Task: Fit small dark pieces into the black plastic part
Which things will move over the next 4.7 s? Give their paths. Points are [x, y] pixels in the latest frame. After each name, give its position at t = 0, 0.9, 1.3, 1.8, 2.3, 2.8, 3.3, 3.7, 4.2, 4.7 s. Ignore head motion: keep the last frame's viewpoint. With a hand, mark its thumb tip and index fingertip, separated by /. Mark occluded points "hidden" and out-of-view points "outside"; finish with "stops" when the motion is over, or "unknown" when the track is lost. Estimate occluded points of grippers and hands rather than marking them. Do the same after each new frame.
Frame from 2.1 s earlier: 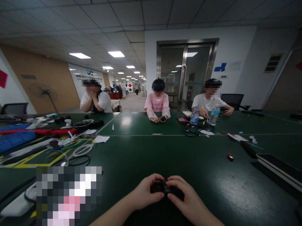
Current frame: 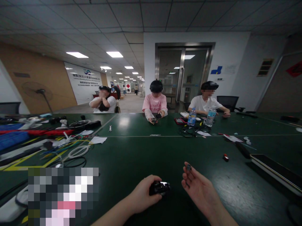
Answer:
small dark piece: [189, 168] [187, 169] [168, 183] [164, 192] hidden hidden hidden [165, 185] [164, 188] [163, 185]
right hand: [191, 168]/[186, 164] [189, 170]/[186, 165] [170, 187]/[167, 181] [168, 198]/[163, 191] [167, 197]/[160, 189] [167, 192]/[160, 188] [168, 190]/[162, 186] [170, 192]/[165, 184] [168, 196]/[163, 185] [171, 187]/[166, 176]

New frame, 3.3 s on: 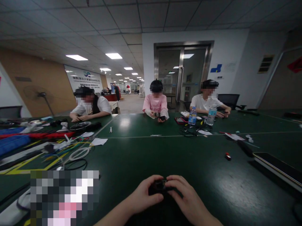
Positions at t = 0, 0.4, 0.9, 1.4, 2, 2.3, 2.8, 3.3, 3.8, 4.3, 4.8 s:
left hand: [162, 199]/[164, 179] [162, 197]/[164, 183] [163, 197]/[165, 184] [159, 195]/[162, 179] [161, 195]/[161, 180] [160, 195]/[162, 180] [160, 194]/[162, 178] [161, 196]/[162, 181] [161, 192]/[163, 180] [163, 197]/[163, 181] [162, 197]/[163, 183]
right hand: [170, 190]/[164, 187] [171, 192]/[166, 184] [169, 197]/[164, 186] [173, 187]/[168, 177] [171, 192]/[165, 180] [170, 191]/[165, 180] [168, 191]/[165, 185] [168, 192]/[163, 186] [167, 187]/[162, 180] [166, 193]/[162, 187] [166, 192]/[162, 187]

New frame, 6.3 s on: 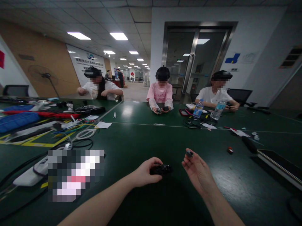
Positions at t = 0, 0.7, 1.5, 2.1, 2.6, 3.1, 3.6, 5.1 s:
small dark piece: [189, 154] [190, 154] [188, 153] [187, 153] [187, 153] [187, 153] [184, 155] [166, 170]
right hand: [193, 153]/[188, 150] [193, 154]/[188, 150] [191, 153]/[188, 149] [191, 153]/[187, 150] [189, 154]/[188, 150] [190, 154]/[188, 151] [185, 156]/[184, 153] [169, 176]/[164, 171]

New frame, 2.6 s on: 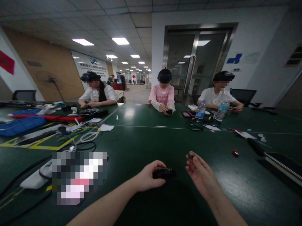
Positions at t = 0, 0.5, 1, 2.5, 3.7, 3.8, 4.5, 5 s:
small dark piece: [191, 156] [191, 157] [188, 158] [170, 173] stops
left hand: [164, 184]/[167, 169] [164, 181]/[165, 166] [164, 181]/[166, 166] [166, 184]/[167, 170] [163, 179]/[164, 167] [164, 179]/[164, 166] [162, 175]/[164, 168] [162, 178]/[165, 168]
right hand: [192, 157]/[191, 153] [194, 157]/[191, 154] [189, 159]/[187, 156] [173, 180]/[167, 175] [173, 180]/[168, 168] [172, 180]/[168, 168] [172, 176]/[168, 167] [170, 176]/[166, 169]

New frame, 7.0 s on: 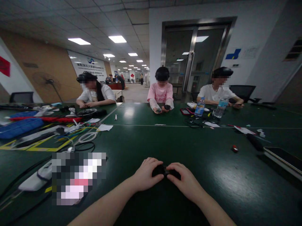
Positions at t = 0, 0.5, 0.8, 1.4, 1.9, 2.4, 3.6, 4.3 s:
small dark piece: [167, 171] [167, 171] [167, 171] [176, 161] [182, 155] [190, 153] stops
right hand: [169, 176]/[165, 171] [169, 176]/[166, 170] [169, 174]/[166, 169] [177, 164]/[174, 157] [185, 157]/[183, 150] [193, 154]/[191, 150] stops

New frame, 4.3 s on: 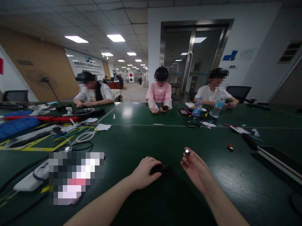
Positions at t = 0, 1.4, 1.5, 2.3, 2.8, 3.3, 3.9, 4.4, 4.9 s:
small dark piece: [187, 152] [167, 165] [167, 166] [164, 171] stops
right hand: [190, 153]/[187, 149] [170, 168]/[168, 161] [169, 170]/[167, 163] [167, 178]/[162, 167] [168, 179]/[163, 164] [168, 176]/[164, 165] [167, 177]/[163, 166] [166, 175]/[162, 171] [166, 175]/[162, 171]

